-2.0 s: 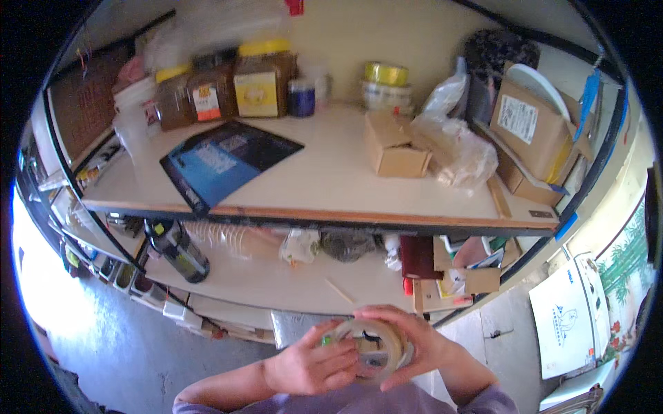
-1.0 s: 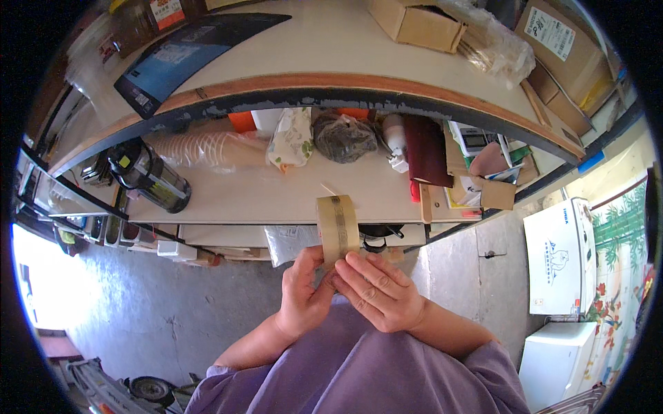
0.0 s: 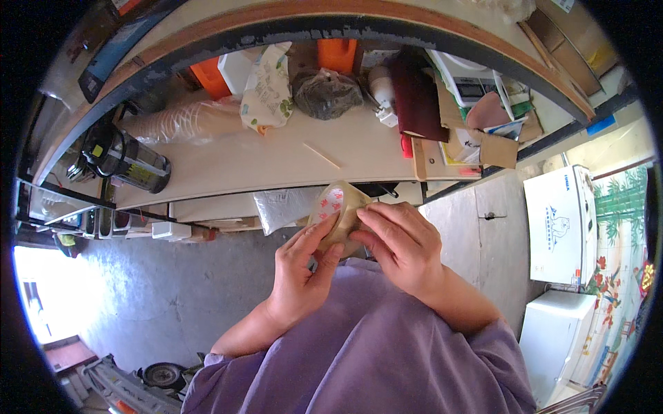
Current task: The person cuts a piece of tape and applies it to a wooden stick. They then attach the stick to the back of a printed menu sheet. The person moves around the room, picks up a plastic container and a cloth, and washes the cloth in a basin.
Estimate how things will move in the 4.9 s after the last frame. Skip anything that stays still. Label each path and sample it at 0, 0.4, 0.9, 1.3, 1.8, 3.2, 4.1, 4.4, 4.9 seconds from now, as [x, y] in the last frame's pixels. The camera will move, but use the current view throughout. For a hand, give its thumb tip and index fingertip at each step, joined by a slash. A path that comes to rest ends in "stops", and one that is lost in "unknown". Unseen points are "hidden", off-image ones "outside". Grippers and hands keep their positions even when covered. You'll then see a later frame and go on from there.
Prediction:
roll of clear packing tape: [338, 215] [336, 229] [336, 233] [334, 229] [408, 232] [558, 270] [571, 249] [578, 239] [591, 221]
left hand: [338, 246]/[336, 215] [338, 254]/[337, 228] [342, 257]/[343, 233] [340, 259]/[346, 238] [406, 260]/[423, 236] [554, 265]/[551, 262] [576, 252]/[570, 252] [582, 241]/[577, 242] [594, 222]/[591, 225]
right hand: [363, 237]/[365, 213] [371, 236]/[371, 218] [370, 247]/[371, 233] [365, 249]/[366, 233] [415, 252]/[427, 245] [565, 282]/[562, 284] [574, 250]/[571, 251] [580, 242]/[578, 244] [592, 226]/[591, 228]

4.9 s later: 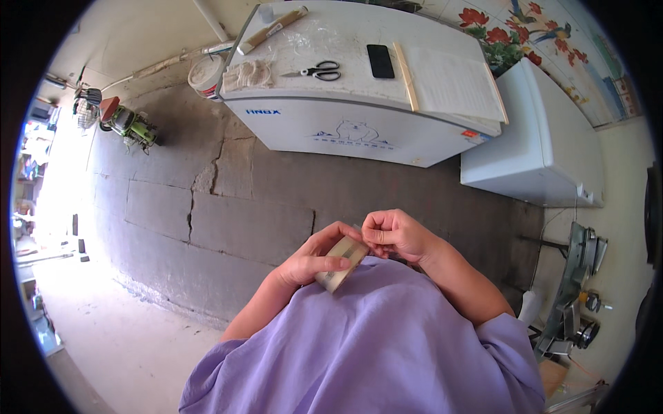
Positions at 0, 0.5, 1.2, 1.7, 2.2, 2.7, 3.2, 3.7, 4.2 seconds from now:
roll of clear packing tape: [342, 263] [318, 118] [295, 89] [281, 86] [279, 76] [292, 79] [304, 79] [309, 68] [354, 51]
left hand: [347, 263]/[359, 239] [313, 112]/[315, 85] [297, 72]/[307, 66] [283, 76]/[281, 71] [283, 68]/[279, 63] [298, 82]/[295, 58] [308, 83]/[315, 71] [299, 73]/[328, 63] [334, 75]/[337, 91]
right hand: [365, 234]/[371, 240] [333, 89]/[340, 98] [311, 74]/[317, 78] [316, 78]/[318, 79] [295, 65]/[300, 83] [301, 64]/[301, 72] [319, 68]/[328, 71] [342, 51]/[345, 59] [369, 51]/[373, 57]

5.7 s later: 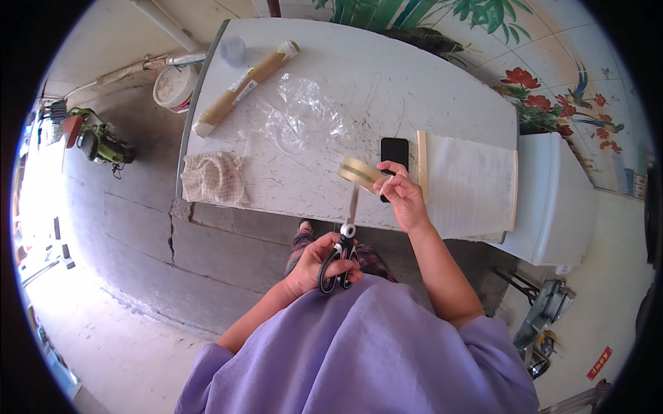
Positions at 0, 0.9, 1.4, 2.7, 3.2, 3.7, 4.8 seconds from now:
roll of clear packing tape: [362, 174] [355, 172] [360, 175] [362, 176] [361, 175] [358, 180] [345, 189]
black and white scissors: [347, 236] [346, 232] [339, 243] [347, 215] [348, 212] [343, 215] [337, 225]
left hand: [349, 264]/[353, 248] [348, 257]/[351, 245] [339, 268]/[342, 256] [339, 239]/[349, 230] [343, 236]/[345, 228] [333, 239]/[336, 232] [329, 251]/[345, 234]
right hand: [385, 186]/[385, 192] [386, 184]/[386, 184] [382, 186]/[389, 167] [381, 193]/[387, 161] [379, 191]/[384, 162] [374, 199]/[375, 172] [365, 205]/[358, 177]

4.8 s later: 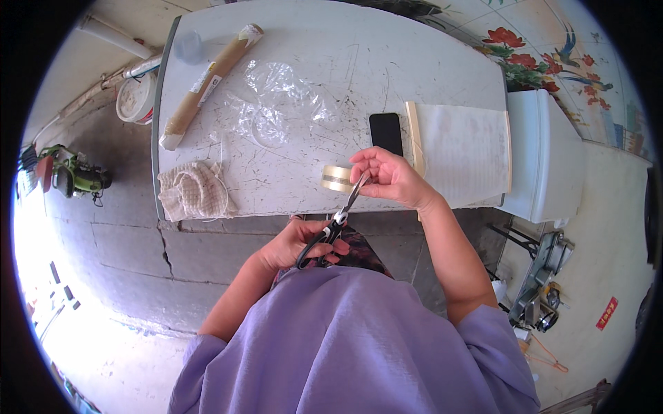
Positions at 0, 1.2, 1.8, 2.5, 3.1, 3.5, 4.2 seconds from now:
roll of clear packing tape: [339, 179] [327, 186] [323, 182] [322, 182] [325, 172] [323, 175] [319, 181]
black and white scissors: [338, 221] [324, 226] [306, 223] [308, 236] [316, 243] [329, 229] [336, 220]
left hand: [333, 249]/[345, 226] [318, 254]/[331, 234] [307, 255]/[318, 224] [308, 264]/[315, 240] [312, 271]/[324, 249] [327, 255]/[338, 231] [336, 247]/[345, 222]
right hand: [363, 193]/[352, 163] [349, 198]/[336, 168] [344, 195]/[334, 168] [344, 186]/[337, 174] [349, 191]/[331, 159] [352, 186]/[338, 148] [353, 186]/[335, 149]

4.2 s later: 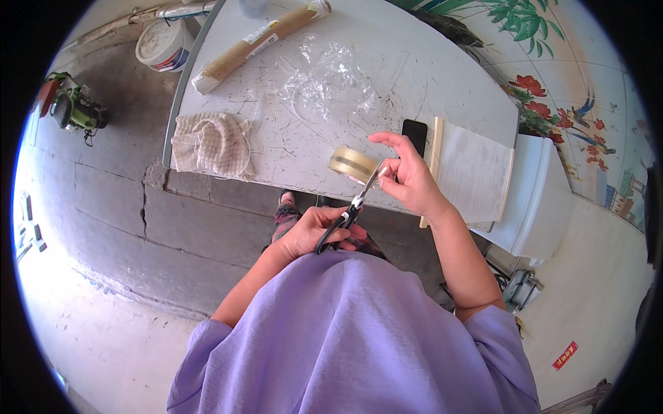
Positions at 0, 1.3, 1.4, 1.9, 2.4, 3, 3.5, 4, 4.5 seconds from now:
roll of clear packing tape: [353, 166] [342, 170] [339, 170] [344, 179] [357, 168] [374, 162] [352, 174] [363, 168] [365, 163]
black and white scissors: [354, 207] [343, 210] [344, 213] [352, 230] [358, 224] [366, 218] [356, 216] [324, 194] [305, 175]
left hand: [350, 233]/[361, 212] [335, 237]/[350, 213] [334, 242]/[351, 216] [338, 260]/[357, 227] [342, 252]/[360, 222] [349, 248]/[366, 220] [341, 243]/[357, 218] [314, 223]/[333, 196] [295, 200]/[285, 166]
right hand: [383, 178]/[377, 140] [369, 175]/[373, 181] [369, 179]/[373, 185] [382, 188]/[387, 197] [395, 187]/[395, 192] [401, 185]/[402, 189] [386, 185]/[388, 190] [386, 176]/[390, 179] [407, 160]/[390, 160]

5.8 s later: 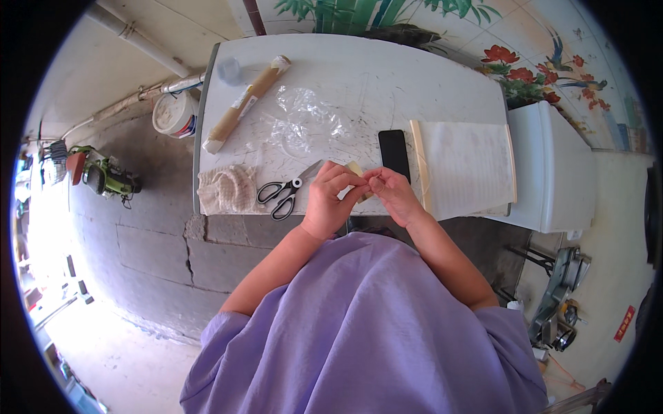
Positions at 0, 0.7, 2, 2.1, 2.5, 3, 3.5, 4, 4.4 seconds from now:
roll of clear packing tape: [355, 180] [357, 183] [366, 185] [366, 187] [371, 191] [373, 186] [354, 201] stops
left hand: [367, 191]/[362, 184] [291, 141]/[280, 141] [295, 153]/[295, 153] [293, 149]/[293, 150] [290, 156]/[291, 155] [333, 175]/[326, 160] [358, 205]/[349, 178] [357, 210]/[355, 186] [359, 201]/[349, 185]
right hand: [371, 180]/[366, 178] [369, 186]/[370, 179] [372, 182]/[374, 181] [374, 184]/[375, 184] [380, 186]/[381, 187] [380, 183]/[382, 180] [375, 179]/[374, 177] [374, 188]/[377, 185] [370, 187]/[372, 186]

